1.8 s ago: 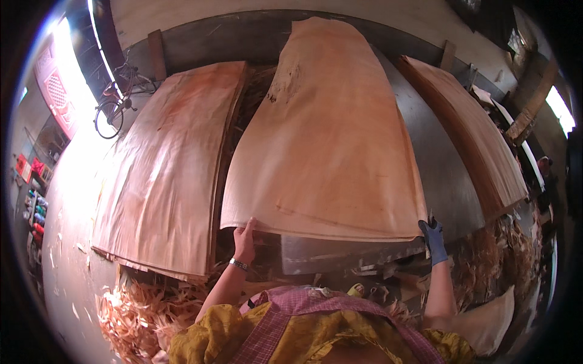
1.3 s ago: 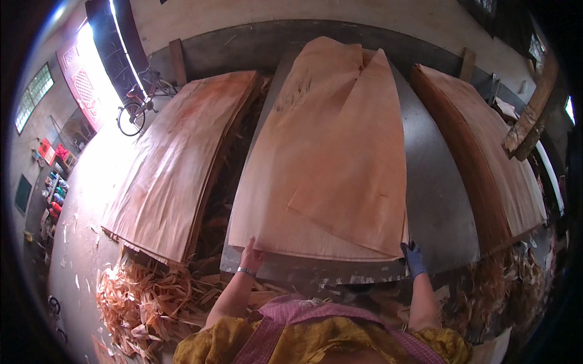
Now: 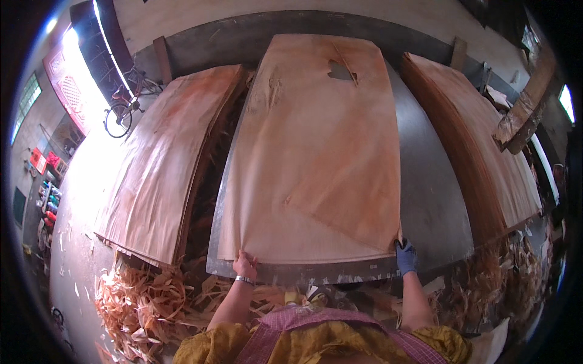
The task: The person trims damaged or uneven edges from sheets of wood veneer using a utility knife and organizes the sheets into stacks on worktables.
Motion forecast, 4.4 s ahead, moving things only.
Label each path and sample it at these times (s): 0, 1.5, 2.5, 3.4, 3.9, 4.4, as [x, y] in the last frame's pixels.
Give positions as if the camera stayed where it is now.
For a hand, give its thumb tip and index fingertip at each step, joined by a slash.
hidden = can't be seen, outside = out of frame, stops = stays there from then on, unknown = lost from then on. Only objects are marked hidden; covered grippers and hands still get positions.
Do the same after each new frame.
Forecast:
large veneer sheet with a hole: [314, 146] [345, 148] [332, 150] [349, 165] stops
utility knife: [404, 246] [439, 281] [424, 257] [534, 158] [528, 158] [509, 162]
long thin wooden stick: hidden [443, 226] [407, 159] [414, 187] stops
left hand: [240, 250]/[244, 253] [268, 249]/[272, 254] [252, 258]/[255, 265] [271, 244]/[273, 250] [338, 237]/[336, 239] [434, 225]/[426, 223]
right hand: [398, 243]/[403, 242] [439, 277]/[438, 281] [418, 254]/[425, 254] [528, 149]/[527, 144] [525, 152]/[520, 146] [515, 148]/[506, 140]

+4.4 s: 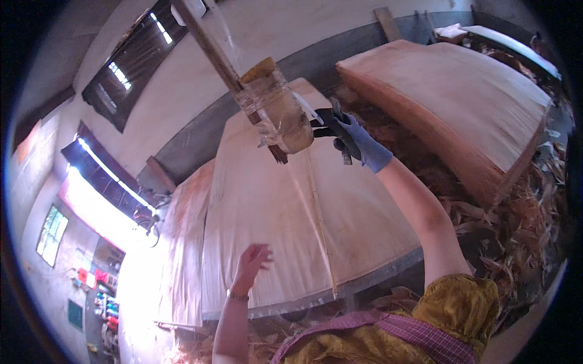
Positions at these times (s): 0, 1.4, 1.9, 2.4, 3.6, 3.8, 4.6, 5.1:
utility knife: [342, 133] [383, 209] [372, 181] [323, 156] hidden outside outside outside
white tape strip: [310, 111] [323, 176] [317, 192] [374, 225] [459, 296] [472, 296] hidden hidden
left hand: [266, 250]/[268, 248] [309, 148]/[292, 146] [295, 150]/[286, 157] [309, 128]/[312, 130] [508, 245]/[510, 246] [511, 268]/[511, 269] unknown
right hand: [328, 114]/[319, 115] [376, 207]/[372, 219] [363, 188]/[362, 174] [323, 157]/[326, 148] unknown

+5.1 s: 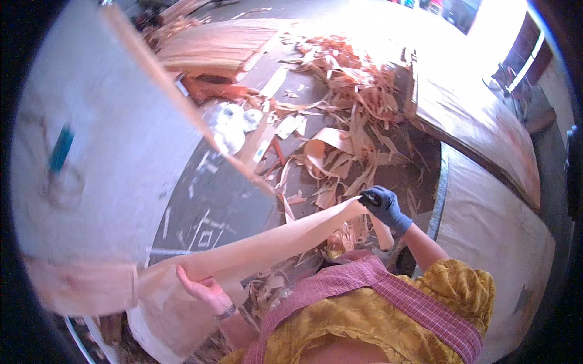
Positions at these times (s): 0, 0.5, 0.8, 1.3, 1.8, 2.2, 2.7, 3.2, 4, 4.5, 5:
utility knife: [372, 197] [433, 178] [442, 173] [458, 166] [473, 160] [498, 185] [528, 214] [509, 184] [496, 191] stops
white tape strip: hidden hidden hidden hidden [468, 79] [497, 118] [525, 168] [531, 175] [520, 177] [521, 171] [516, 179]
long narrow veneer piece: [255, 255] [319, 127] [366, 75] [435, 69] [486, 121] [505, 163] [520, 217] [515, 226] [503, 227] [503, 224] [508, 233]
left hand: [176, 270]/[183, 262] [307, 79]/[303, 80] [383, 31]/[383, 32] [458, 34]/[459, 37] [510, 101]/[510, 103] [537, 155]/[535, 155] [554, 213]/[554, 213] [543, 221]/[541, 222] [527, 219]/[525, 218] stops
right hand: [363, 201]/[365, 195] [426, 174]/[428, 173] [434, 165]/[441, 167] [452, 156]/[452, 164] [473, 157]/[474, 164] [499, 185]/[501, 189] [527, 214]/[530, 220] [506, 184]/[511, 190] [497, 193]/[496, 199] stops

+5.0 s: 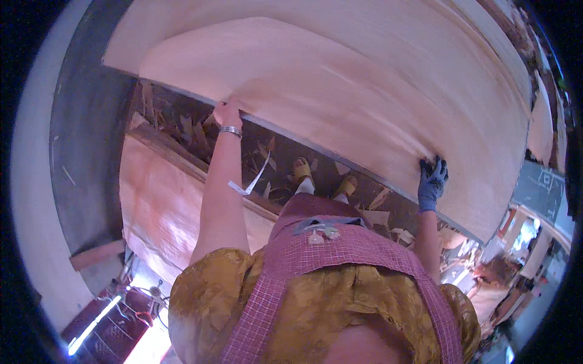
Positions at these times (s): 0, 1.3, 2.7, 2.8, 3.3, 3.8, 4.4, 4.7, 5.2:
utility knife: [428, 167] [243, 84] [429, 183] [427, 189] [405, 205] [400, 150] [400, 150] [408, 150] [370, 179]
white tape strip: [255, 180] [245, 191] [344, 192] [345, 191] [319, 158] [290, 123] [285, 116] [314, 187] [346, 185]
long narrow veneer piece: [305, 82] [319, 73] [319, 73] [319, 73] [319, 73] [276, 34] [240, 14] stops
left hand: [232, 95]/[231, 102] [254, 95]/[214, 75] [394, 130]/[403, 100] [393, 130]/[404, 102] [404, 131]/[409, 106] [351, 44]/[352, 42] [367, 101]/[376, 85] [366, 93]/[371, 72] [367, 90]/[366, 76]
right hand: [425, 163]/[439, 157] [252, 83]/[246, 82] [429, 190]/[434, 184] [426, 198]/[431, 191] [403, 209]/[406, 202] [401, 154]/[406, 148] [402, 154]/[407, 148] [399, 151]/[399, 143] [361, 198]/[354, 188]

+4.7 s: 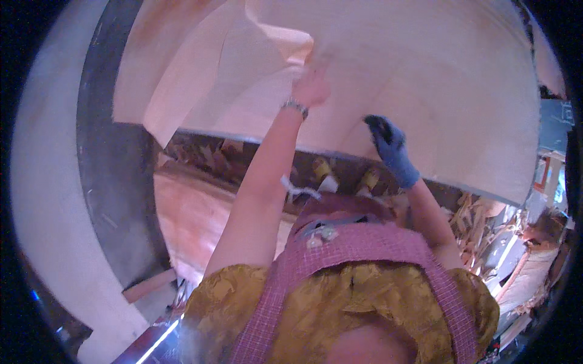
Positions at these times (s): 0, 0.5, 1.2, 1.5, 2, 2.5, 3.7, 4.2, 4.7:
utility knife: [376, 126] [335, 170] [434, 177] [433, 172] [415, 202] [440, 209] [365, 130] [358, 83] [374, 42]
white tape strip: [299, 190] [307, 184] [426, 159] [426, 160] [421, 174] [432, 182] [347, 103] [342, 76] [352, 43]
rounded veneer patch: [332, 114] [332, 114] [348, 114] [342, 110] stops
left hand: [320, 85]/[319, 62] [322, 81]/[319, 68] [390, 147]/[404, 136] [415, 161]/[432, 155] [415, 160]/[431, 156] [418, 162]/[435, 157] [333, 84]/[334, 74] [325, 88]/[332, 68] [328, 84]/[333, 70]
right hand: [366, 131]/[362, 122] [328, 193]/[319, 184] [424, 171]/[421, 168] [425, 171]/[420, 168] [409, 199]/[421, 192] [433, 205]/[429, 203] [348, 128]/[347, 126] [346, 86]/[343, 88] [359, 51]/[357, 50]

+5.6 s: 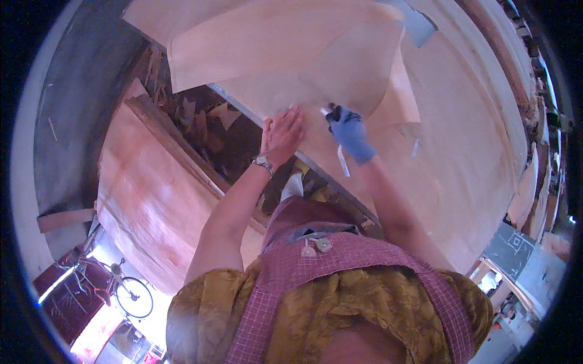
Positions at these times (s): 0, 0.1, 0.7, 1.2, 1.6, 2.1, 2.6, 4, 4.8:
utility knife: [333, 112] [354, 107] [370, 140] [317, 172] [402, 72] [475, 106] [468, 75] [397, 28] [474, 92]
white tape strip: [341, 155] [350, 148] [349, 163] hidden hidden hidden hidden hidden hidden
long narrow veneer piece: [282, 41] [282, 41] [282, 41] [282, 41] [275, 19] [319, 12] [355, 9] outside [406, 2]
short white tape strip: hidden hidden hidden [279, 196] [207, 99] [203, 14] outside [257, 31] outside
left hand: [299, 132]/[303, 113] [301, 131]/[304, 112] [346, 134]/[356, 116] [325, 88]/[326, 63] [263, 30]/[257, 9] outside outside outside outside
right hand: [329, 113]/[334, 113] [343, 110]/[346, 112] [357, 142]/[355, 144] [309, 186]/[321, 166] [395, 79]/[411, 70] [476, 104]/[475, 106] [460, 71]/[470, 67] [418, 14]/[406, 12] [470, 73]/[472, 76]

